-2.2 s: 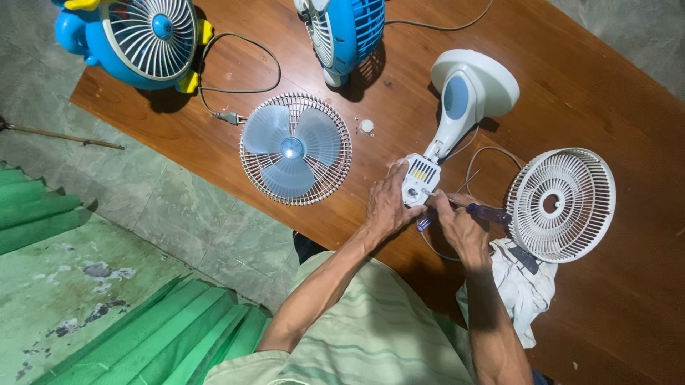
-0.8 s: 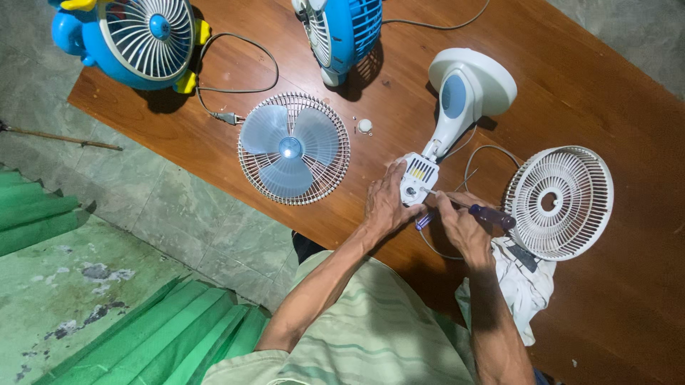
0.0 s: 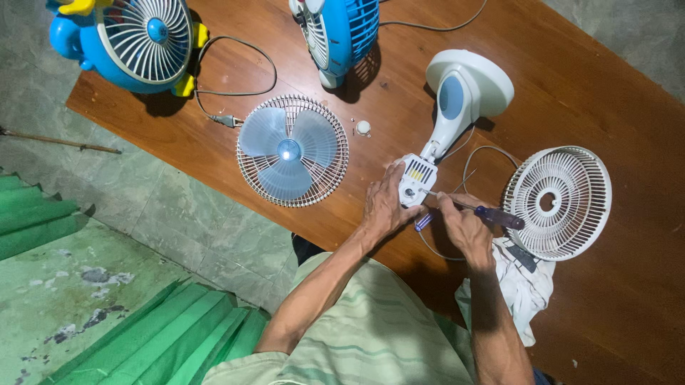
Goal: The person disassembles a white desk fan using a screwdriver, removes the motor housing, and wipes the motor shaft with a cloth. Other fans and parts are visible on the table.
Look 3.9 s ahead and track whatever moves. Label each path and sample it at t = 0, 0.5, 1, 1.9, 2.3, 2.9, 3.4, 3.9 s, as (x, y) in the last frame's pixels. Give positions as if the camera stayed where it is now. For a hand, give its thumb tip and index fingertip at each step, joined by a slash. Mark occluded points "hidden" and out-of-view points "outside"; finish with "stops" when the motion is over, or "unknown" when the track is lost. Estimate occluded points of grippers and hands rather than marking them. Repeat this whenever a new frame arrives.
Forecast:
large purple-handled screwdriver: (476, 210) (483, 208) (498, 209) (474, 186) (479, 176) (498, 188) (484, 210) (461, 216)
left hand: (418, 211)/(399, 163) (418, 209)/(399, 161) (416, 211)/(397, 164) (389, 179)/(394, 170) (384, 159)/(388, 161) (378, 133)/(380, 138) (378, 141)/(376, 144) (375, 166)/(374, 166)
right hand: (443, 196)/(445, 198) (447, 193)/(443, 207) (456, 194)/(450, 202) (430, 179)/(423, 188) (436, 165)/(430, 174) (466, 176)/(458, 184) (450, 216)/(447, 229) (439, 227)/(440, 240)

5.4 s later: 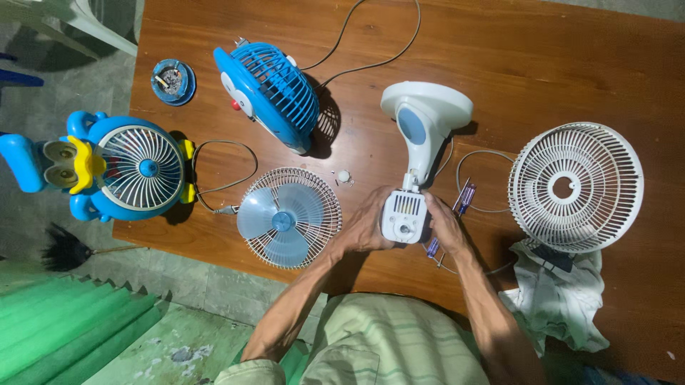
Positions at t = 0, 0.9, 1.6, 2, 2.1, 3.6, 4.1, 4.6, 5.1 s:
white desk fan body with motor housing: (420, 158) (416, 206) (409, 217) (405, 212) (406, 207) (417, 214) (410, 221) stops
large purple-handled screwdriver: (457, 213) (457, 213) (457, 213) (457, 213) (457, 213) (542, 339) (417, 353) (396, 348) (406, 347)
left hand: (400, 245)/(401, 187) (415, 250)/(410, 200) (394, 234)/(389, 203) (360, 231)/(384, 218) (362, 236)/(383, 225) (403, 235)/(384, 194) (408, 240)/(396, 189) (409, 237)/(405, 196) (408, 232)/(403, 194)
right hand: (431, 196)/(415, 192) (461, 196)/(436, 190) (476, 211)/(466, 217) (458, 242)/(453, 240) (448, 242)/(451, 242) (535, 295)/(522, 280) (403, 316)/(419, 306) (399, 311)/(404, 304) (412, 309)/(426, 296)

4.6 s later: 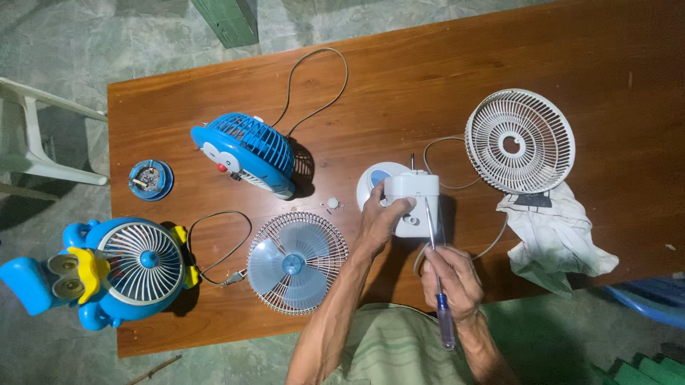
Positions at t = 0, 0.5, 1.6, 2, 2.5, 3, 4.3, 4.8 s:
large purple-handled screwdriver: (440, 287) (449, 283) (441, 284) (451, 285) (468, 286) (448, 283) (452, 289) (443, 284)
right hand: (428, 261)/(429, 248) (438, 254)/(443, 233) (430, 253)/(436, 239) (439, 254)/(441, 241) (444, 260)/(446, 246) (456, 259)/(439, 238) (447, 251)/(423, 251) (444, 246)/(421, 251)

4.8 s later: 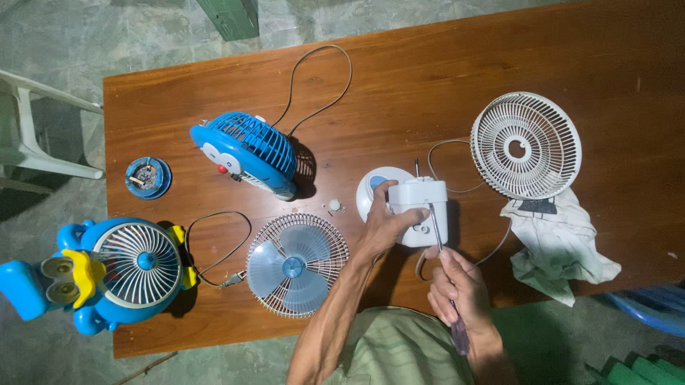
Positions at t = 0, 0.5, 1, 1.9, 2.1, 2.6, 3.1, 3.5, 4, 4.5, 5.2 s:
large purple-handled screwdriver: (449, 291) (457, 298) (491, 273) (494, 252) (499, 242) (478, 278) (497, 297) (469, 266) (436, 265) (414, 260) (410, 255)
left hand: (422, 216)/(395, 185) (422, 217)/(394, 186) (419, 217)/(390, 186) (420, 222)/(390, 185) (418, 222)/(388, 186) (417, 209)/(403, 184) (394, 202)/(379, 179) (415, 245)/(342, 225) (406, 227)/(353, 219) (404, 225)/(359, 219) (409, 224)/(362, 217)
right hand: (451, 252)/(428, 257) (452, 249)/(427, 257) (471, 239)/(438, 228) (470, 226)/(434, 221) (477, 219)/(442, 215) (464, 243)/(433, 228) (482, 260)/(453, 259) (468, 246)/(444, 235) (436, 269)/(428, 241) (417, 268)/(409, 247) (409, 269)/(405, 256)

